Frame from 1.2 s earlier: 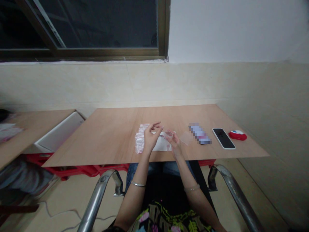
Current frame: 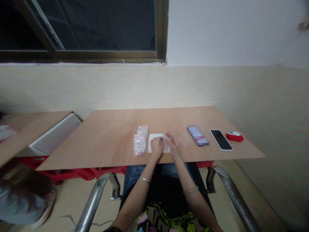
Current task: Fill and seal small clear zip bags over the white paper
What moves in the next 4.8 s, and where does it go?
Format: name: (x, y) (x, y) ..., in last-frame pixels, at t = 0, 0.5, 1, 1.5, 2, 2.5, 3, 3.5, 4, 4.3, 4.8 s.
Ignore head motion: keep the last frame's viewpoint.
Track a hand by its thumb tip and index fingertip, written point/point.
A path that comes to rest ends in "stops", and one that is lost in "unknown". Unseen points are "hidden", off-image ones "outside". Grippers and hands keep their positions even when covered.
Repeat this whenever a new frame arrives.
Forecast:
left hand: (163, 141)/(163, 140) (161, 138)/(161, 136) (165, 135)/(165, 128) (160, 139)/(161, 136) (162, 141)/(164, 140) (159, 142)/(162, 139) (158, 141)/(159, 138) (159, 140)/(159, 138) (166, 135)/(166, 130) (159, 131)/(160, 129) (158, 144)/(158, 143)

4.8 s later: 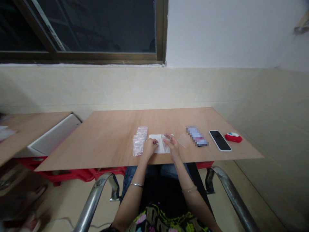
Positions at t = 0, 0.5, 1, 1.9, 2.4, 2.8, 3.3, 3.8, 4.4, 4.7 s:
tiny dark red piece: hidden hidden (156, 143) (156, 143) (156, 143) (156, 142) (156, 139) (158, 132) hidden hidden
left hand: (157, 145)/(158, 143) (157, 144)/(158, 144) (159, 132)/(158, 132) (156, 141)/(155, 140) (155, 144)/(154, 143) (154, 143)/(154, 143) (155, 142)/(155, 142) (157, 134)/(157, 135) (163, 137)/(163, 137) (162, 147)/(164, 138)

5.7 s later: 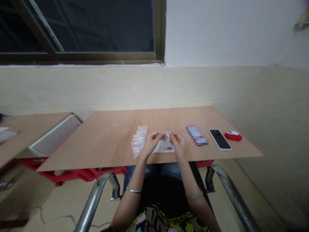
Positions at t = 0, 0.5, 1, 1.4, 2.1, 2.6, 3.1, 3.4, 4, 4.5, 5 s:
small clear zip bag: (166, 140) (167, 142) (169, 142) (168, 142) (157, 148) (140, 150) (139, 146) stops
small clear zip bag: hidden hidden hidden hidden hidden hidden hidden hidden (182, 139) (181, 142) (178, 144)
left hand: (164, 134)/(167, 138) (165, 133)/(166, 138) (165, 133)/(166, 140) (164, 133)/(165, 140) (152, 139)/(153, 145) (134, 142)/(136, 144) (136, 137)/(138, 138) (136, 136)/(137, 136) (154, 136)/(152, 131) (171, 147)/(173, 142) (173, 149)/(175, 144)
right hand: (171, 135)/(170, 135) (170, 135)/(168, 135) (167, 135)/(166, 135) (166, 136)/(165, 136) (161, 138)/(156, 141) (146, 158)/(141, 154) (142, 160)/(139, 156) (139, 163)/(139, 153) (168, 147)/(168, 138) (181, 143)/(180, 140) (179, 144)/(178, 141)

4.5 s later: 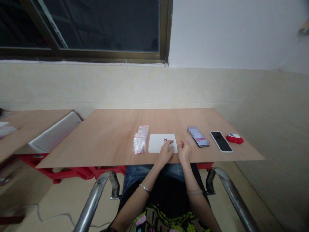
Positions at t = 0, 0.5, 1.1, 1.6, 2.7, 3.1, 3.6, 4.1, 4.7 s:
small clear zip bag: (183, 142) (179, 145) (181, 143) (173, 143) (170, 145) (170, 145) (170, 149) (172, 151) (167, 130)
left hand: (173, 147)/(174, 142) (175, 150)/(176, 145) (175, 149)/(175, 145) (172, 142)/(174, 141) (170, 144)/(171, 145) (169, 147)/(169, 149) (170, 160)/(168, 157) (169, 158)/(169, 159) (163, 129)/(164, 128)
right hand: (183, 144)/(181, 141) (180, 145)/(179, 142) (181, 144)/(181, 142) (174, 140)/(175, 138) (166, 148)/(169, 134) (169, 149)/(168, 138) (170, 145)/(168, 144) (173, 145)/(171, 144) (164, 134)/(163, 121)

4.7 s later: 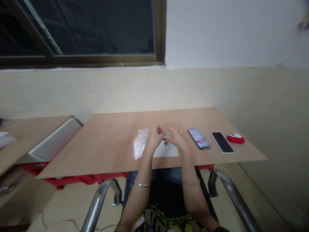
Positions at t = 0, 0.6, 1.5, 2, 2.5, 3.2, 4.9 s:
small clear zip bag: (167, 135) (165, 139) (166, 138) (175, 134) (173, 135) (172, 134) hidden
left hand: (163, 134)/(164, 133) (164, 138)/(165, 136) (160, 134)/(158, 130) (169, 147)/(169, 141) (164, 146)/(166, 144) (160, 147)/(161, 143) (160, 147)/(161, 144)
right hand: (164, 138)/(163, 125) (161, 141)/(162, 129) (162, 139)/(164, 131) (170, 135)/(176, 126) (168, 135)/(173, 127) (168, 135)/(172, 127) unknown

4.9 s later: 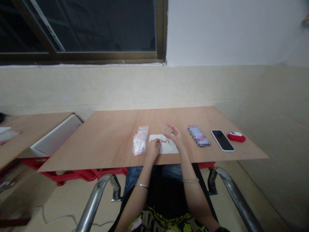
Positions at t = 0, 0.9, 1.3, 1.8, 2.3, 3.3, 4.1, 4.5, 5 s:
small clear zip bag: hidden (164, 137) (163, 136) (164, 137) (163, 137) hidden (166, 137) (166, 135) (170, 134)
left hand: (160, 144)/(161, 141) (160, 131)/(158, 125) (159, 132)/(160, 130) (159, 136)/(162, 135) (158, 137)/(161, 135) (162, 142)/(164, 139) (162, 131)/(161, 126) (159, 138)/(162, 135) (163, 144)/(165, 143)

